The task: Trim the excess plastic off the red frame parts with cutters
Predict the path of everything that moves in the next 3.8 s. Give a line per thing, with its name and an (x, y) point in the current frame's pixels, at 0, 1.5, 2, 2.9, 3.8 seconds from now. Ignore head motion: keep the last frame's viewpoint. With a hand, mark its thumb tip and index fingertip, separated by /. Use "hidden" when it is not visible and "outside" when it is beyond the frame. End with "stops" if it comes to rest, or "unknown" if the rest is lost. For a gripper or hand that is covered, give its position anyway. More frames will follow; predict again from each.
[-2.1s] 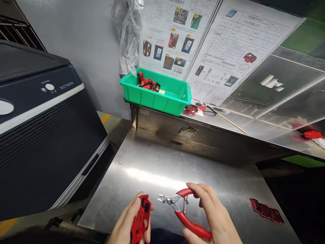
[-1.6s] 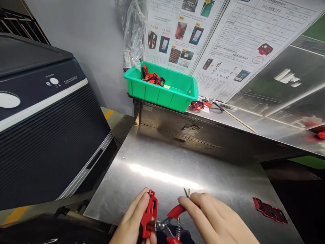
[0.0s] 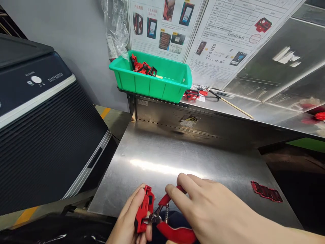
red-handled cutters: (165, 216) (163, 219) (163, 218) (163, 217) (169, 211)
right hand: (164, 239)/(173, 202) (166, 219)/(168, 198) (172, 212)/(167, 197) (165, 222)/(167, 199) (175, 232)/(170, 188)

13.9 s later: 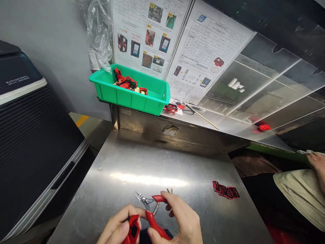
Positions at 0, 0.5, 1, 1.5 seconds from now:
red-handled cutters: (152, 208) (154, 206) (156, 203) (164, 201)
red plastic frame part: hidden hidden (122, 227) (120, 185)
right hand: (153, 228)/(161, 195) (156, 223)/(162, 195) (159, 219)/(163, 193) (166, 217)/(170, 193)

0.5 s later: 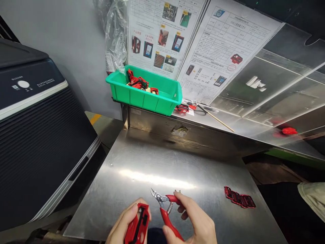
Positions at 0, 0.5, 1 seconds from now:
red-handled cutters: (167, 206) (168, 203) (175, 201)
red plastic frame part: hidden (135, 222) (131, 181)
right hand: (168, 223)/(175, 196) (171, 220)/(175, 194) (178, 218)/(182, 194)

